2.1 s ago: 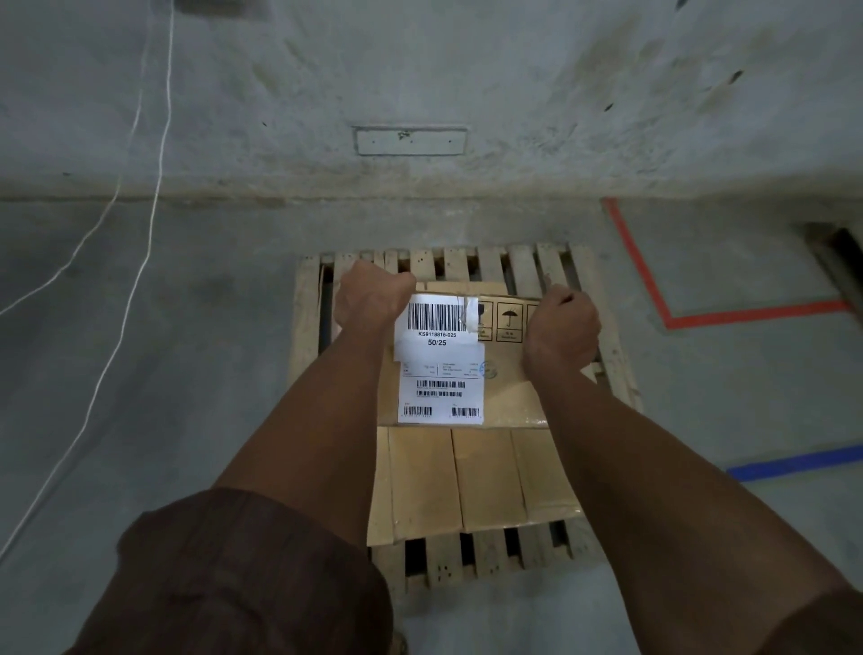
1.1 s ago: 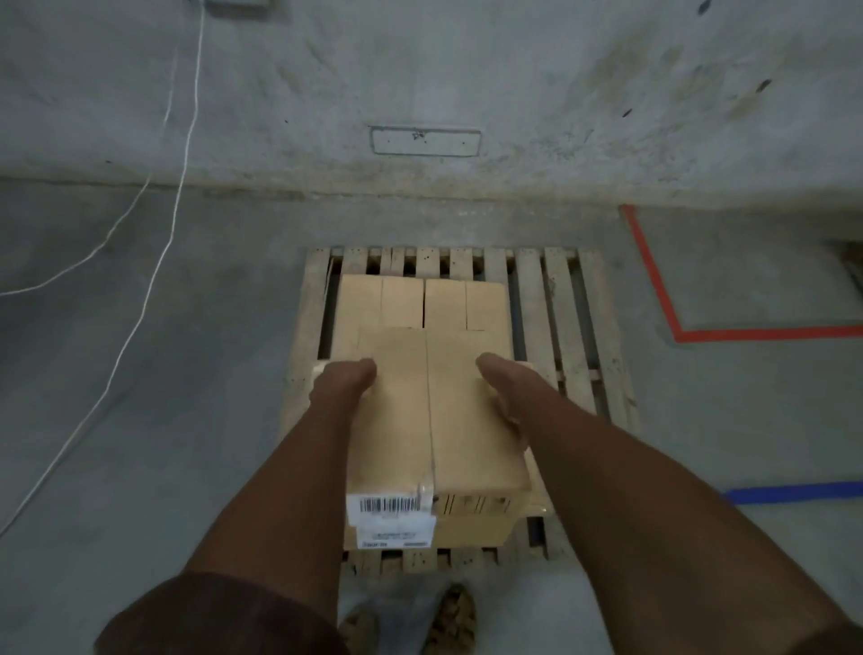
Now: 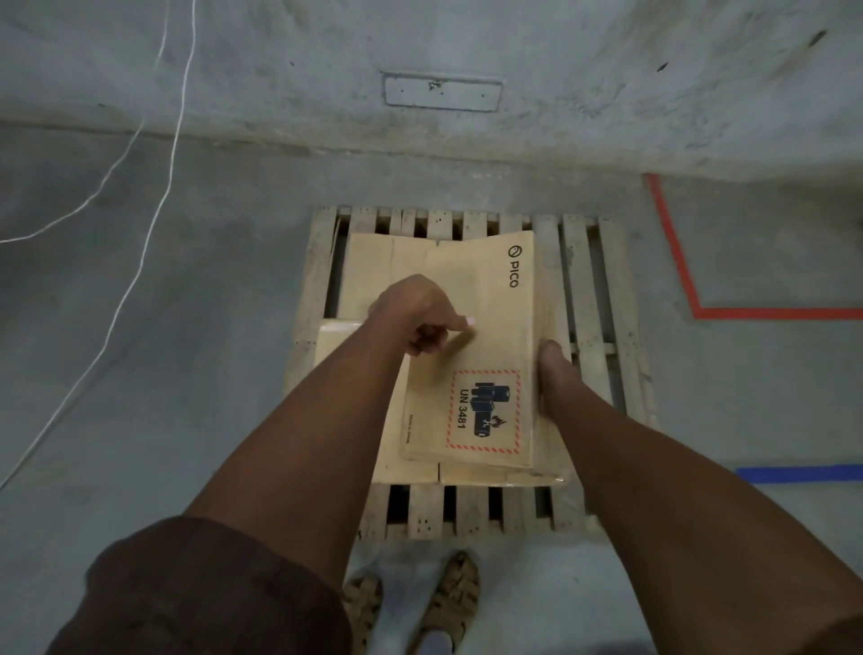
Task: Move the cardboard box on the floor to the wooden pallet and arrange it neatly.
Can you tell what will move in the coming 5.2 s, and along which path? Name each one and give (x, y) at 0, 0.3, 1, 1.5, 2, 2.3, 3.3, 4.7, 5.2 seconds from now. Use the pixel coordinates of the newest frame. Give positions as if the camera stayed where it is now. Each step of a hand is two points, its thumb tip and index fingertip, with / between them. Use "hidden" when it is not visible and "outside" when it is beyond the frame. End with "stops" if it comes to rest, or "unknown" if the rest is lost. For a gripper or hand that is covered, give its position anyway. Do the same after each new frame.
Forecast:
cardboard box with barcode labels: (479, 351) (475, 351) (414, 363) (339, 343) (356, 347) (411, 366) (437, 348) (415, 334) (406, 338)
left hand: (472, 322)/(444, 341) (465, 305)/(427, 332) (340, 357)/(338, 357) (255, 349)/(248, 349) (300, 328)/(276, 349) (365, 322)/(353, 336) (397, 284)/(355, 245) (348, 281)/(335, 287) (353, 331)/(321, 349)
right hand: (538, 339)/(529, 371) (530, 332)/(537, 376) (498, 343)/(497, 373) (383, 302)/(400, 314) (459, 330)/(471, 354) (483, 314)/(480, 351) (503, 355)/(554, 366) (516, 276)/(502, 313) (495, 329)/(493, 365)

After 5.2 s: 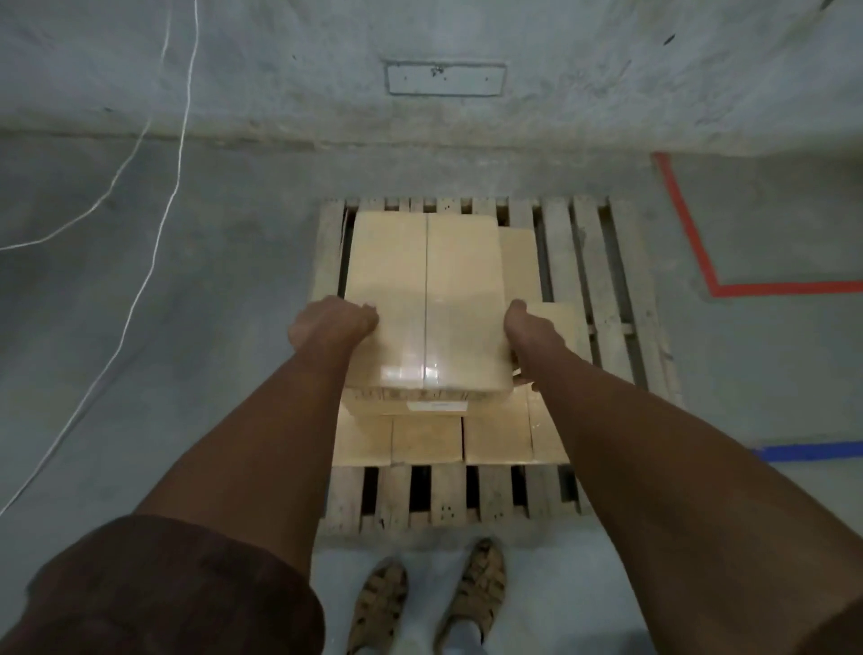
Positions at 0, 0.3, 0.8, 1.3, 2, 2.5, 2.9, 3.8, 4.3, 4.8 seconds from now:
cardboard box with barcode labels: (427, 311) (417, 327) (427, 298) (446, 285) (414, 256) (402, 156) (408, 238) (411, 248) (403, 244) (383, 235)
left hand: (374, 304)/(340, 326) (377, 260)/(344, 275) (264, 245)/(332, 266) (270, 309)/(317, 325) (367, 227)/(348, 259) (347, 164)/(346, 186) (343, 220)/(356, 229) (355, 254)/(341, 252) (425, 286)/(404, 267) (555, 414)/(554, 426)
right hand: (520, 296)/(517, 336) (488, 260)/(492, 292) (577, 224)/(505, 260) (554, 326)/(517, 333) (470, 229)/(486, 250) (459, 148)/(472, 158) (454, 221)/(456, 226) (454, 277)/(455, 280) (463, 288)/(473, 278) (595, 426)/(575, 428)

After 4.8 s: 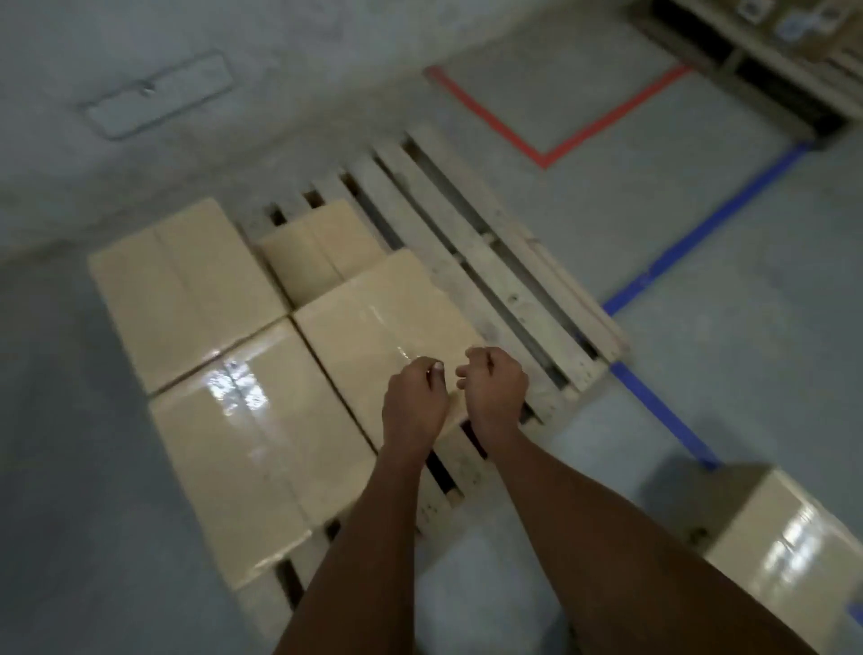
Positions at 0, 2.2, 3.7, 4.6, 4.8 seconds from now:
cardboard box with shiny tape and labels: (775, 554) outside (179, 279) (178, 318) (183, 322)
left hand: (434, 365)/(443, 376) outside/(824, 266) (198, 442)/(194, 480) (253, 355)/(163, 424) (243, 358)/(161, 426)
right hand: (474, 352)/(459, 365) outside (365, 330)/(383, 331) (267, 357)/(349, 288) (270, 356)/(351, 287)

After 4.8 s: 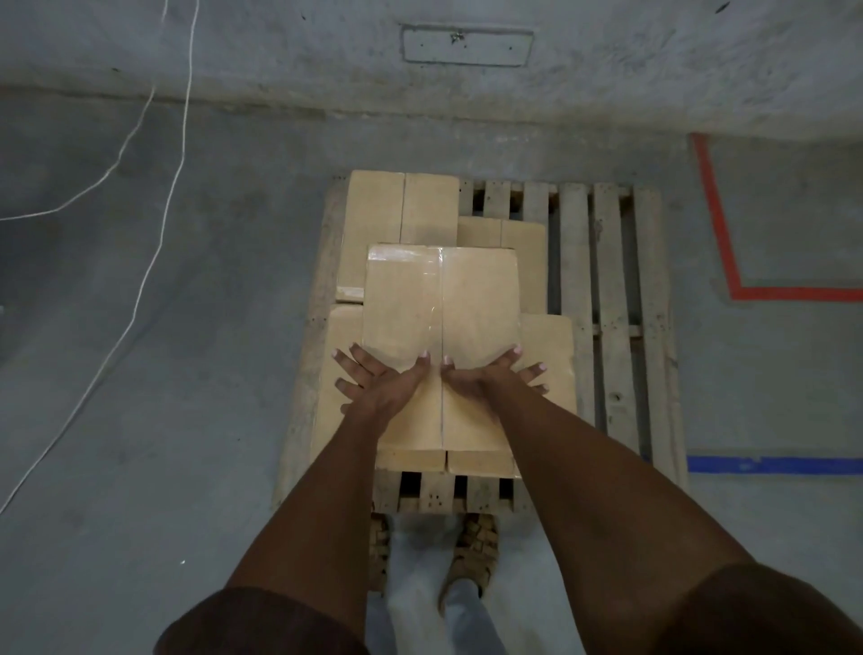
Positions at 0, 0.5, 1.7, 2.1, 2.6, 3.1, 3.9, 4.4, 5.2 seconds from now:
cardboard box with shiny tape and labels: (441, 348) (479, 342) (438, 350) (408, 348) (358, 337) (372, 337) (460, 320) (437, 307) (417, 293)
left hand: (428, 351)/(350, 349) (436, 338)/(428, 345) (407, 342)/(362, 343) (364, 346)/(319, 355) (280, 332)/(321, 366) (321, 330)/(318, 354) (342, 229)/(387, 259) (301, 313)/(345, 318) (290, 217)/(312, 239)
right hand: (444, 361)/(524, 348) (502, 373)/(545, 374) (535, 357)/(534, 382) (500, 326)/(527, 335) (294, 311)/(347, 305) (362, 314)/(455, 291) (610, 260)/(543, 300) (590, 333)/(523, 361) (544, 213)/(530, 292)

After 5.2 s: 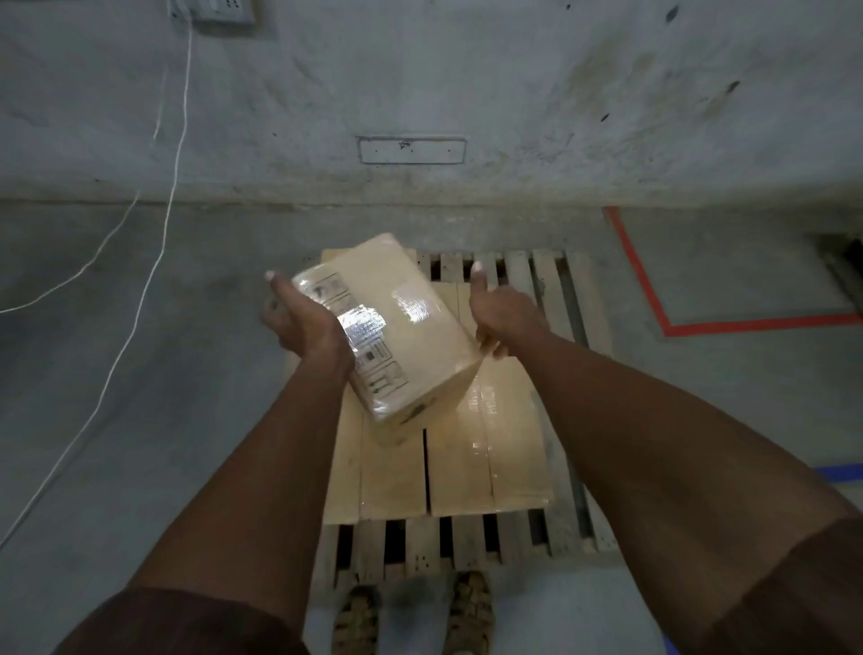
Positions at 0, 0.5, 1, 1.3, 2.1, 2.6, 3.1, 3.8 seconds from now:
cardboard box with shiny tape and labels: (387, 335) (392, 333) (406, 345) (439, 386) (404, 361) (403, 381) (401, 378) (404, 420)
left hand: (279, 280)/(296, 299) (356, 285)/(357, 283) (373, 282)/(313, 307) (389, 279)/(346, 292) (351, 362)/(348, 372) (354, 365)/(329, 380) (349, 368)/(327, 379) (351, 443)/(331, 450)
right hand: (480, 263)/(480, 328) (474, 266)/(480, 326) (460, 247)/(483, 289) (505, 290)/(511, 364) (458, 345)/(465, 383) (481, 378)/(481, 393) (477, 379)/(476, 397) (501, 445)/(485, 460)

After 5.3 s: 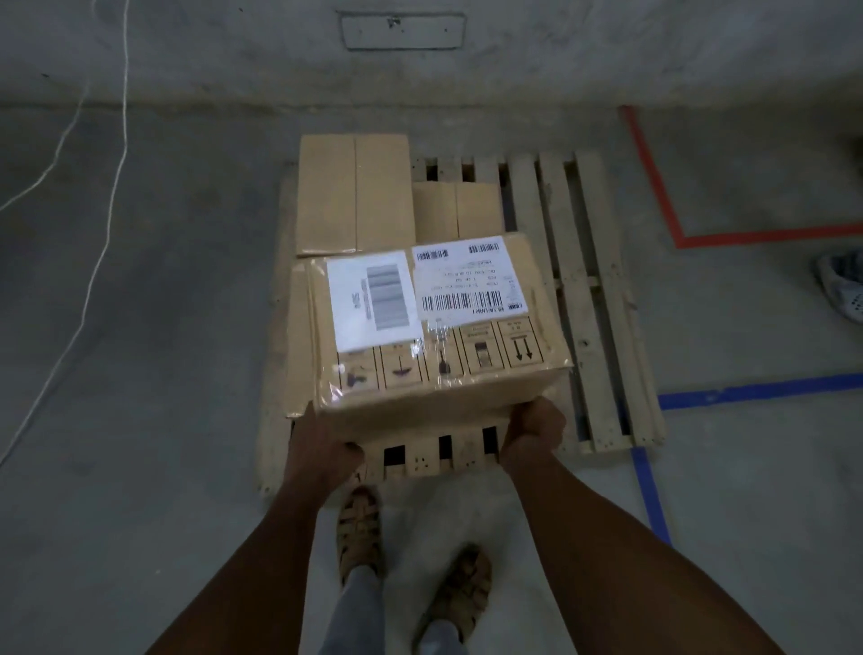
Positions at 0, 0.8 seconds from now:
cardboard box with shiny tape and labels: (434, 338) (427, 226)
left hand: (354, 447)/(351, 409) (387, 238)/(348, 246)
right hand: (517, 396)/(514, 396) (488, 230)/(502, 254)

